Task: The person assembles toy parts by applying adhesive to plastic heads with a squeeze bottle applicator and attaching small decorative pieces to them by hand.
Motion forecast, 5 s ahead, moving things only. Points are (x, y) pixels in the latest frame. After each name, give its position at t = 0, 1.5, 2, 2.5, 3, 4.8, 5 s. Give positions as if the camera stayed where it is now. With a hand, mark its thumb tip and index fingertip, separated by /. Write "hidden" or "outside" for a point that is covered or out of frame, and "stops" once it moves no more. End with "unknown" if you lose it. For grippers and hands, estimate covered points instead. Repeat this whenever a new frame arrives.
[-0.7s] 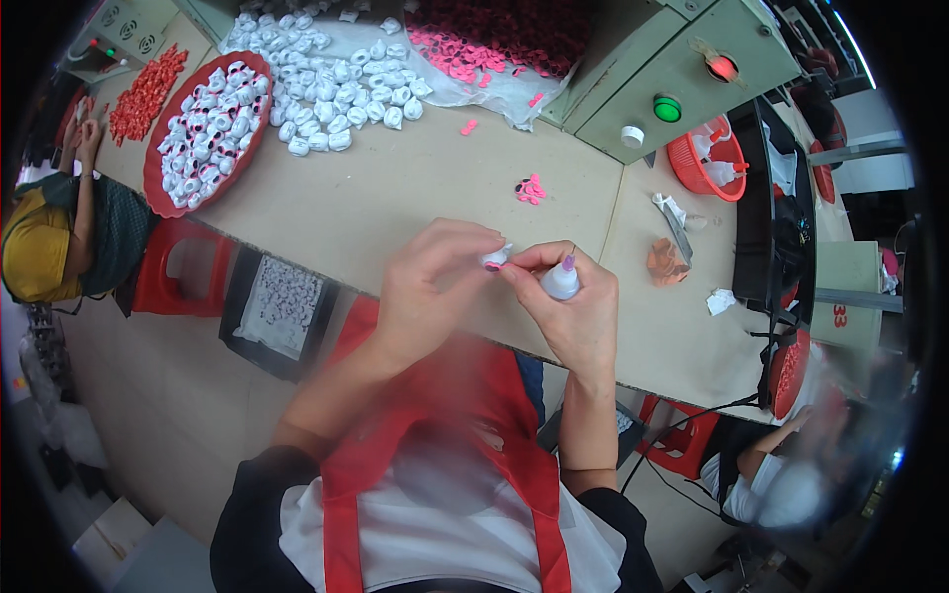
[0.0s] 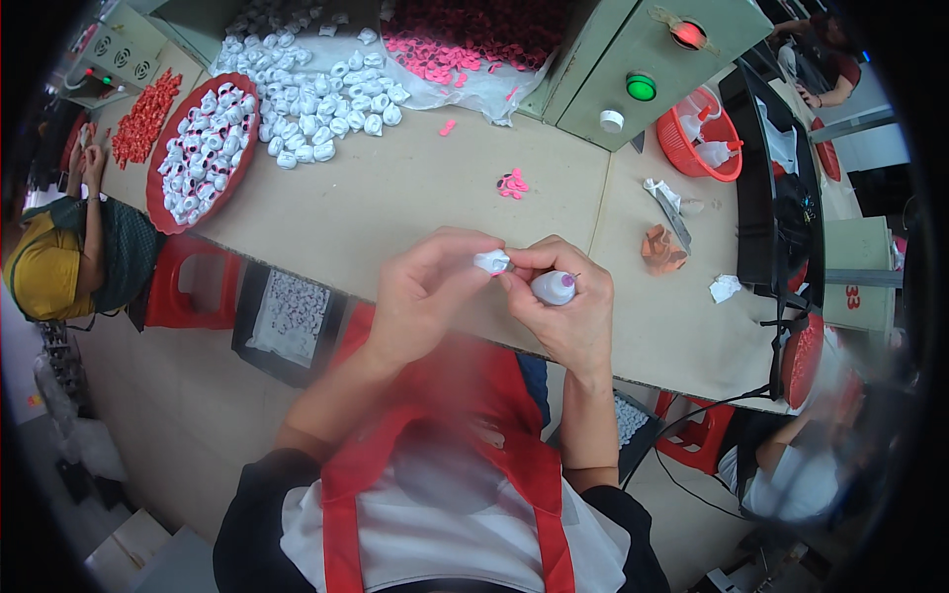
glue squeeze bottle with purple nozzle: (553, 288) (461, 236) (524, 266) (554, 258) (570, 335) (556, 321) (560, 245)
white plastic toy head: (491, 261) (377, 208) hidden hidden hidden hidden hidden
white plastic toy head: hidden hidden hidden (419, 167) (471, 249) (457, 246) (463, 217)
left hand: (481, 271)/(492, 243) (350, 211)/(346, 197) (348, 96)/(346, 85) (419, 178)/(417, 144) (466, 269)/(459, 225) (453, 269)/(453, 223) (459, 233)/(460, 202)
right hand: (509, 278)/(515, 258) (408, 240)/(424, 224) (484, 246)/(488, 239) (528, 261)/(552, 224) (548, 336)/(575, 302) (541, 311)/(555, 283) (555, 237)/(554, 224)

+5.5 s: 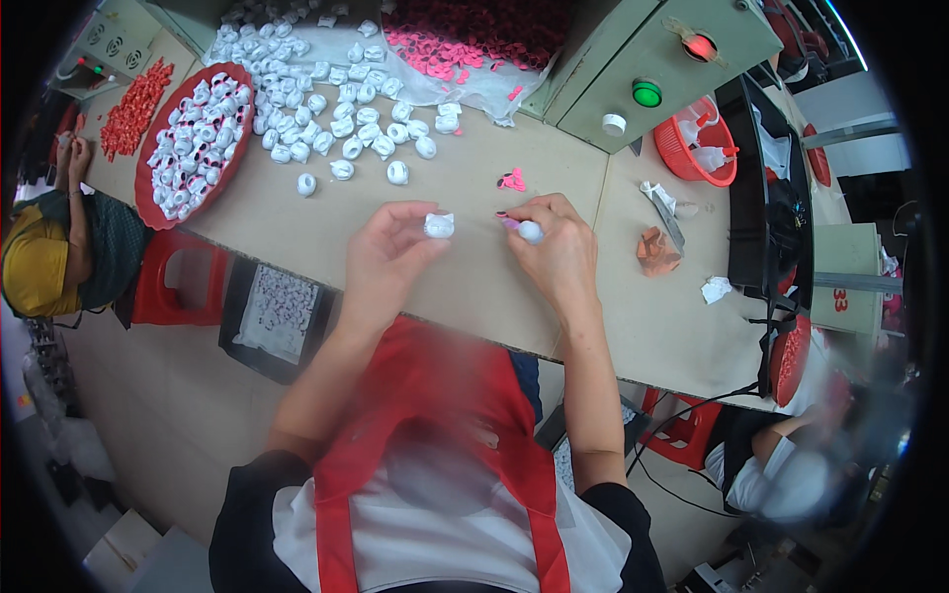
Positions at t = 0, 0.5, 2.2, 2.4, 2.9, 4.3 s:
glue squeeze bottle with purple nozzle: (529, 231) (567, 264) (551, 309) (563, 296) (559, 296) (688, 337)
white plastic toy head: (439, 225) (461, 246) (487, 262) (490, 264) (496, 268) (640, 307)
small pink and black decorative piece: (501, 215) (505, 249) (495, 277) (495, 277) (503, 278) hidden
left hand: (440, 241)/(433, 212) (458, 262)/(455, 228) (479, 280)/(485, 247) (478, 280)/(487, 254) (484, 279)/(497, 248) (638, 317)/(637, 289)
right hand: (515, 222)/(519, 211) (514, 258)/(519, 253) (502, 284)/(518, 281) (507, 280)/(525, 270) (511, 285)/(518, 265) (659, 325)/(663, 313)

